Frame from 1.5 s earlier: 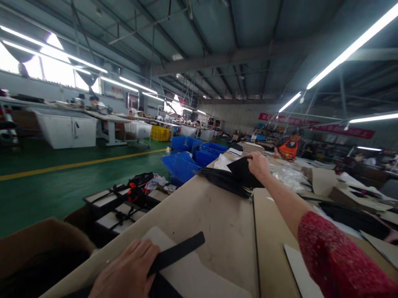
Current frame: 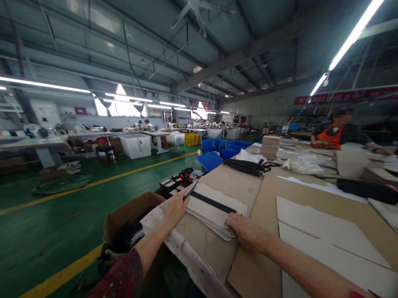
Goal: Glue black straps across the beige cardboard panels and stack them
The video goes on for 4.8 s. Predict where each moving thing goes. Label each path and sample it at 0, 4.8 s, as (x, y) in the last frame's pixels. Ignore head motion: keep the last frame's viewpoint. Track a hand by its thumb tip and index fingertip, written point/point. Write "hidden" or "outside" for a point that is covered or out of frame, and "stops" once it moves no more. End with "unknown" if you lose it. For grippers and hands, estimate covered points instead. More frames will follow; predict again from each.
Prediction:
black strap: (187, 195) outside
left hand: (187, 198)/(184, 199) outside
right hand: (236, 230)/(229, 232) outside

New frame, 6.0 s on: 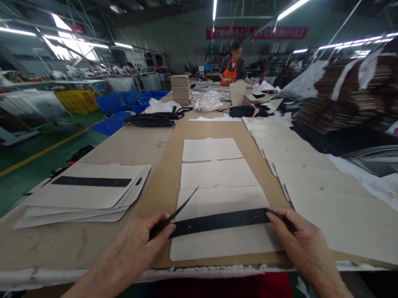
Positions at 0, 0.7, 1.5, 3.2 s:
black strap: (220, 221) (220, 214) (221, 212) (230, 215)
black strap: (167, 222) (175, 213) (176, 212) (175, 221)
left hand: (175, 224)/(171, 233) (185, 212)/(182, 214) (186, 211)/(183, 212) (184, 216)/(186, 214)
right hand: (271, 216)/(267, 212) (266, 210)/(262, 208) (265, 209)/(262, 207) (264, 215)/(266, 213)

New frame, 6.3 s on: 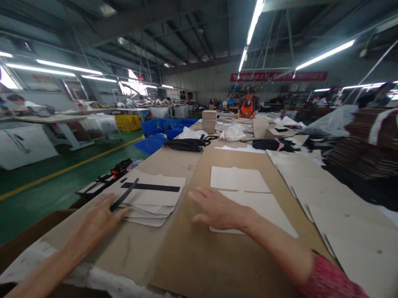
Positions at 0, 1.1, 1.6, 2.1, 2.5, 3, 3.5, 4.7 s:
beige cardboard panel: (255, 212) (234, 238) (242, 240) stops
black strap: hidden hidden hidden hidden (245, 254) (240, 236) (236, 233) (240, 238)
black strap: (121, 199) (190, 235) (203, 245) (232, 258) (228, 256) (196, 227) (197, 224) (203, 244)
left hand: (131, 204)/(123, 199) (184, 243)/(192, 230) (213, 247)/(217, 261) (249, 267)/(260, 296) (248, 259)/(252, 293) (207, 233)/(206, 233) (205, 230)/(204, 227) (207, 243)/(209, 248)
right hand: (192, 223)/(189, 195) (277, 275)/(272, 251) (293, 267)/(282, 259) (253, 250)/(244, 232) (268, 252)/(264, 260) (282, 235)/(279, 229) (278, 236)/(274, 231) (277, 239)/(275, 241)

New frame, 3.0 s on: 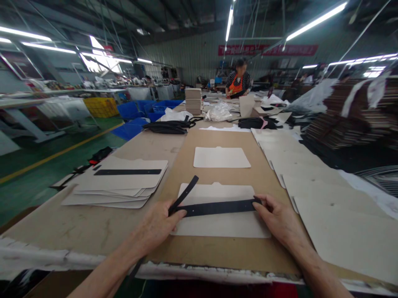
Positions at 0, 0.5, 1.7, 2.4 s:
black strap: (174, 205) (177, 203) (180, 219) (180, 199)
left hand: (185, 209)/(185, 209) (184, 207)/(184, 205) (185, 218)/(187, 221) (184, 205)/(184, 205)
right hand: (256, 202)/(254, 198) (252, 203)/(250, 200) (251, 206)/(250, 208) (251, 208)/(252, 209)

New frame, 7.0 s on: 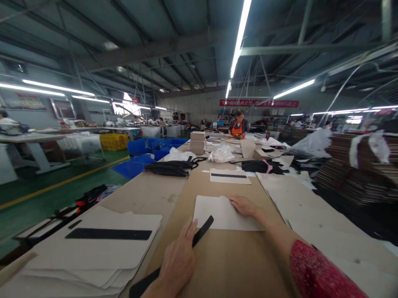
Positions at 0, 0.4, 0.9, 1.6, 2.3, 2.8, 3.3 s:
beige cardboard panel: (225, 214) (227, 260) outside stops
black strap: (196, 238) outside outside outside outside outside outside
left hand: (185, 248)/(195, 222) outside/(180, 289) outside outside outside outside outside
right hand: (232, 202)/(228, 200) (235, 249)/(230, 241) outside outside outside outside outside

